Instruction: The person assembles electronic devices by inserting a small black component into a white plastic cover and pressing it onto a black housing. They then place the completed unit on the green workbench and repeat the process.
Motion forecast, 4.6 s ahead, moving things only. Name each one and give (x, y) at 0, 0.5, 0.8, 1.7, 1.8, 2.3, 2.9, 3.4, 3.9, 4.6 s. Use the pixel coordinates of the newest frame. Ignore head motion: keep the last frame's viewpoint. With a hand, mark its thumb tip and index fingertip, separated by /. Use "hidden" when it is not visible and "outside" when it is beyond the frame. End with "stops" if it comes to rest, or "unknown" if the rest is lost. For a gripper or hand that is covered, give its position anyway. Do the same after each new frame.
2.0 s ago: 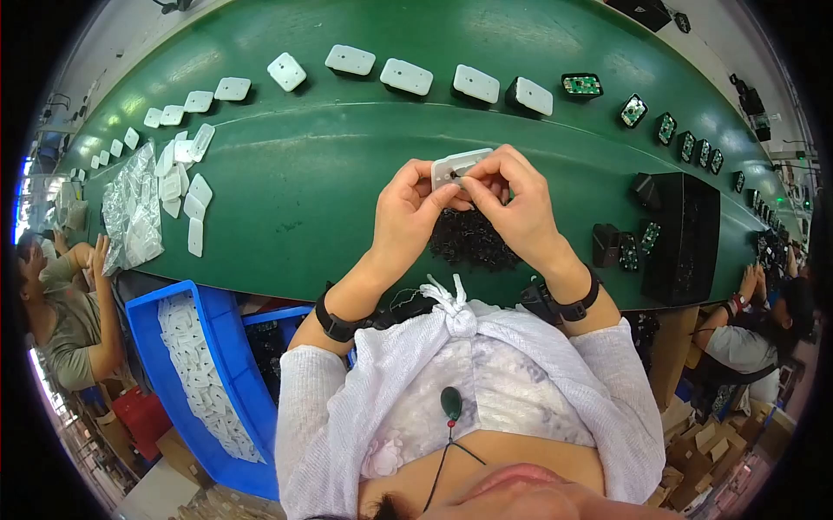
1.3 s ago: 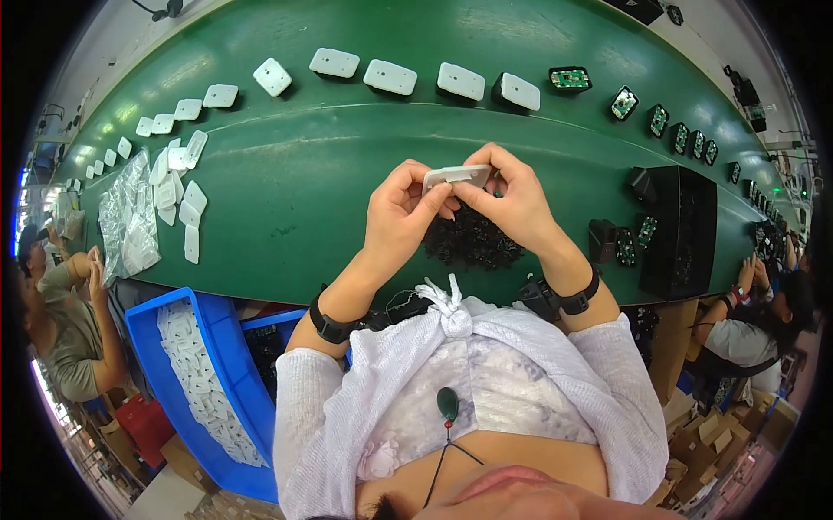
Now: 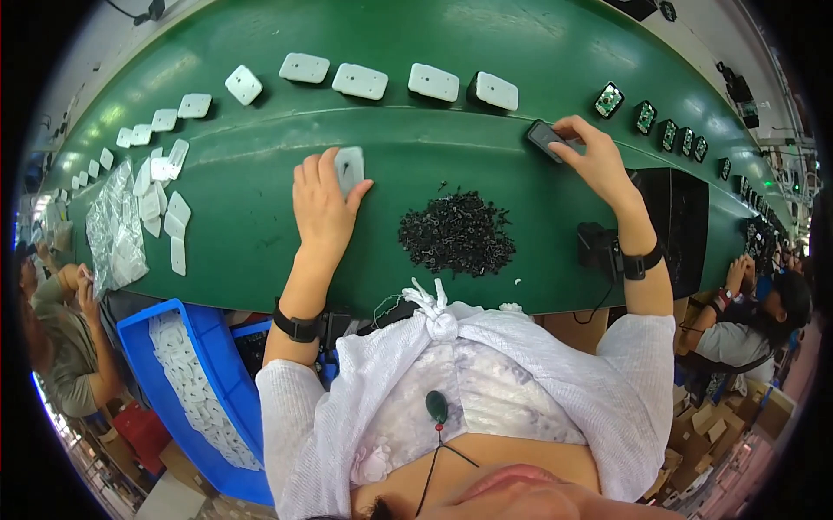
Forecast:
white plastic cover: (349, 170) (365, 175) hidden hidden hidden hidden hidden hidden hidden hidden
black housing with circuit board: (547, 140) (413, 175) (328, 197) (331, 191) (332, 194) (337, 192) (339, 188) (341, 186) (346, 184) (336, 182)
small black component: (345, 165) (368, 172) hidden hidden hidden hidden hidden hidden hidden hidden
left hand: (358, 180)/(332, 147) (344, 188)/(337, 151) (334, 193)/(341, 162) (336, 194)/(351, 161) (338, 195)/(352, 162) (341, 194)/(358, 162) (375, 191)/(348, 139) (372, 184)/(353, 136) (387, 183)/(346, 123) (375, 182)/(337, 129)
right hand: (553, 152)/(557, 130) (458, 172)/(443, 139) (380, 179)/(356, 160) (391, 171)/(362, 155) (391, 173)/(364, 156) (399, 169)/(369, 156) (401, 164)/(378, 147) (395, 166)/(373, 149) (406, 161)/(382, 144) (401, 150)/(373, 140)

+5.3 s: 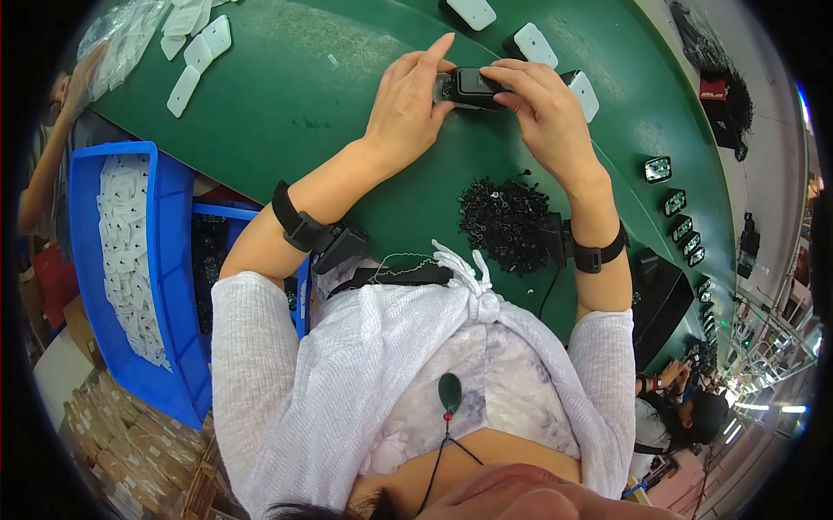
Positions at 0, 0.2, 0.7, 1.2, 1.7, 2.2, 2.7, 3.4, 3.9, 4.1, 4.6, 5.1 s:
white plastic cover: (444, 99) (442, 93) (459, 99) (452, 99) (463, 100) (475, 102) (488, 103) stops
black housing with circuit board: (474, 87) (473, 85) (466, 76) (467, 85) (451, 88) (454, 89) (477, 83) (562, 111) (526, 121) (515, 122) (535, 155) (537, 167)
left hand: (446, 103)/(453, 37) (446, 100)/(451, 32) (449, 94)/(437, 19) (431, 94)/(435, 23) (407, 87)/(445, 61) (403, 97)/(444, 67) (462, 103)/(450, 40) (557, 138)/(540, 58) (552, 144)/(545, 90) (526, 126)/(514, 84) (538, 154)/(540, 114) (537, 163)/(540, 118)
right hand: (508, 94)/(492, 69) (507, 92)/(491, 67) (504, 83)/(487, 58) (495, 92)/(482, 68) (481, 96)/(468, 74) (496, 106)/(464, 77) (503, 83)/(487, 58) (600, 128)/(570, 94) (565, 140)/(542, 105) (546, 149)/(565, 109) (563, 146)/(565, 115) (552, 157)/(563, 127)

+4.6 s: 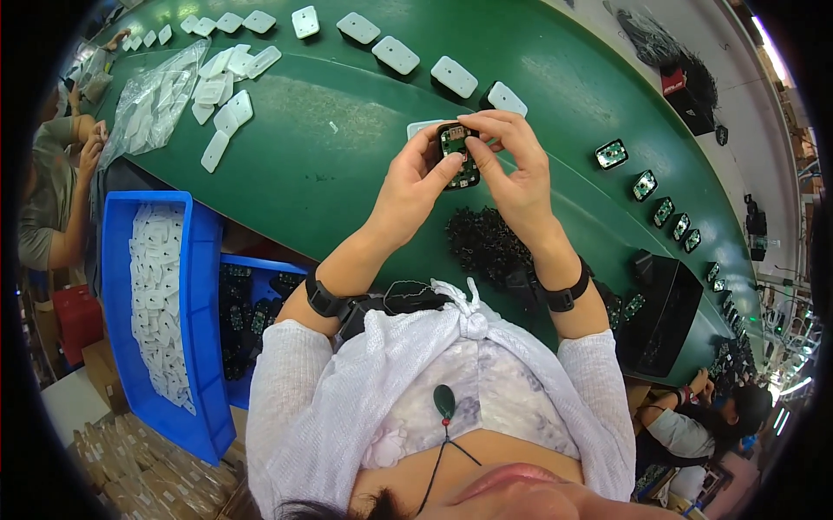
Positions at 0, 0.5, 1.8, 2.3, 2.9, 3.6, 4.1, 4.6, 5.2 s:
white plastic cover: (424, 130) (424, 130) (424, 130) (424, 130) hidden hidden (477, 144) (493, 177) (527, 191)
black housing with circuit board: (458, 156) (461, 164) (464, 158) (460, 131) (448, 142) (467, 143) (471, 129) (473, 155) (495, 185)
left hand: (459, 154)/(459, 128) (459, 160)/(458, 130) (458, 147)/(456, 131) (426, 133)/(439, 113) (410, 146)/(437, 124) (436, 160)/(451, 125) (460, 145)/(453, 114) (485, 167)/(477, 157) (520, 184)/(509, 179)
right hand: (475, 142)/(466, 118) (468, 153)/(468, 127) (500, 158)/(450, 145) (464, 144)/(463, 114) (465, 151)/(452, 122) (481, 154)/(470, 129) (479, 128)/(470, 102) (513, 148)/(490, 139) (539, 188)/(533, 161)

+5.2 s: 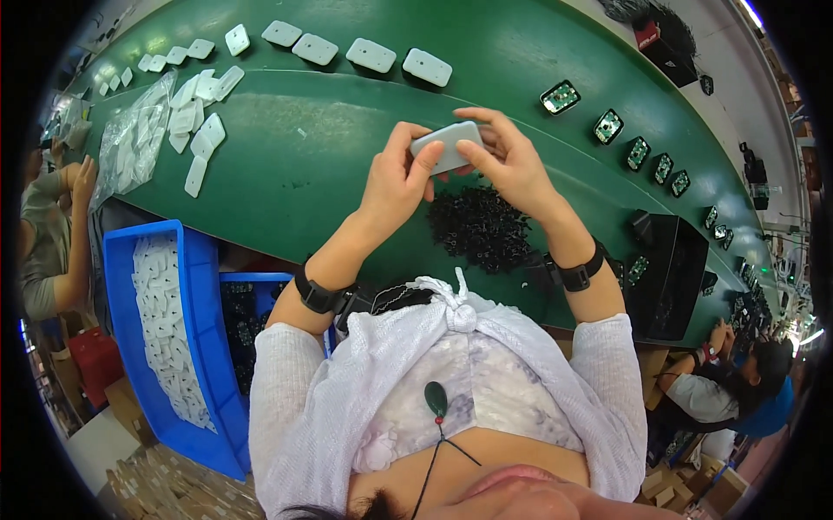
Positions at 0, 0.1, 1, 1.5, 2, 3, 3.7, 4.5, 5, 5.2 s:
white plastic cover: (446, 147) (456, 140) (473, 89) (465, 78) (457, 68) stops
black housing with circuit board: (419, 151) (430, 136) hidden hidden hidden (448, 82) stops
white plastic cover: (427, 66) (427, 66) (427, 66) (417, 56) (367, 77) (395, 152) (433, 108) (397, 38) stops
black housing with circuit board: (419, 79) (419, 79) (419, 79) (391, 77) (342, 77) (387, 131) (428, 130) (390, 52) (382, 51) (382, 51)
left hand: (440, 143)/(434, 143) (448, 136)/(441, 134) (395, 81)/(416, 46) (392, 73)/(398, 46) (362, 89)/(356, 53) (396, 161)/(376, 119) (415, 103)/(402, 86) (385, 32)/(369, 28) (274, 5)/(252, 0) (218, 60)/(193, 59)
right hand: (460, 142)/(453, 119) (474, 130)/(467, 109) (478, 80)/(455, 75) (421, 69)/(413, 29) (382, 108)/(371, 42) (411, 148)/(410, 105) (465, 116)/(458, 91) (547, 154)/(543, 141) (538, 195)/(534, 186) (527, 196)/(525, 187)

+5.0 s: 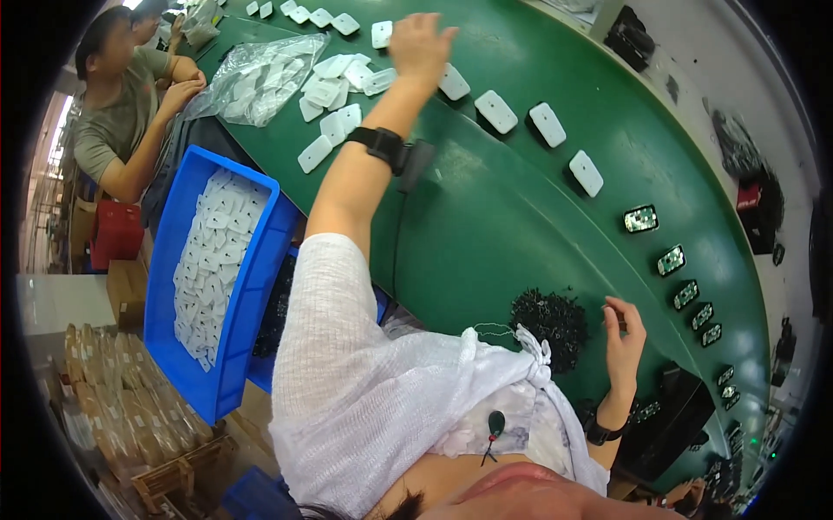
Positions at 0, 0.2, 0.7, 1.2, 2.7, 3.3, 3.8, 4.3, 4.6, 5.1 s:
white plastic cover: (548, 123) (548, 123) (548, 123) (548, 123) (591, 125) (624, 173) (620, 196) (627, 227) (617, 222) (537, 91)
black housing with circuit board: (535, 130) (535, 130) (535, 130) (535, 130) (576, 102) (594, 132) (579, 149) hidden hidden hidden
pile of white plastic covers: (336, 100) (356, 89) (363, 122) (375, 149) hidden hidden hidden (433, 148) stops
left hand: (456, 32)/(437, 16) (380, 51)/(355, 37) (374, 108)/(365, 85) (411, 128)/(408, 88) (565, 101)/(573, 85) (595, 145)/(607, 115) (595, 170)/(606, 140) (617, 194)/(620, 189) (611, 202)/(613, 191) (533, 75)/(528, 73)
right hand: (609, 309)/(609, 299) (600, 305)/(601, 296) (593, 299)/(592, 290) (577, 157)/(586, 138) (576, 139)/(601, 113) (601, 174)/(630, 159) (595, 200)/(626, 177) (653, 222)/(622, 207) (640, 214)/(613, 200) (647, 235)/(642, 217)

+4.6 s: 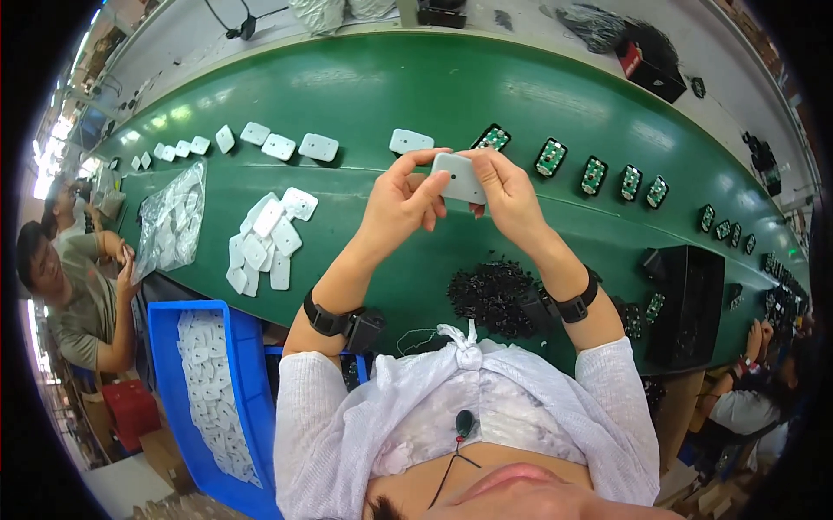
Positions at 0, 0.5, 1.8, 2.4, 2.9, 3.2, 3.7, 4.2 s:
white plastic cover: (459, 178) (363, 109) (365, 110) (369, 112) (378, 154) (427, 245) (402, 248) (398, 259)
black housing with circuit board: hidden hidden (363, 125) (368, 125) (372, 171) (443, 242) (477, 249) (494, 255)
left hand: (439, 167)/(447, 153) (352, 99)/(352, 98) (288, 199)/(267, 196) (356, 128)/(356, 89) (380, 177)/(359, 146) (445, 258)/(438, 225) (405, 259)/(395, 229) (445, 280)/(438, 253)
right hand: (474, 156)/(452, 159) (506, 164)/(499, 150) (519, 264)/(524, 259) (525, 257)/(526, 250) (506, 243)/(503, 215) (450, 243)/(441, 212) (499, 230)/(464, 211) (515, 232)/(473, 219)

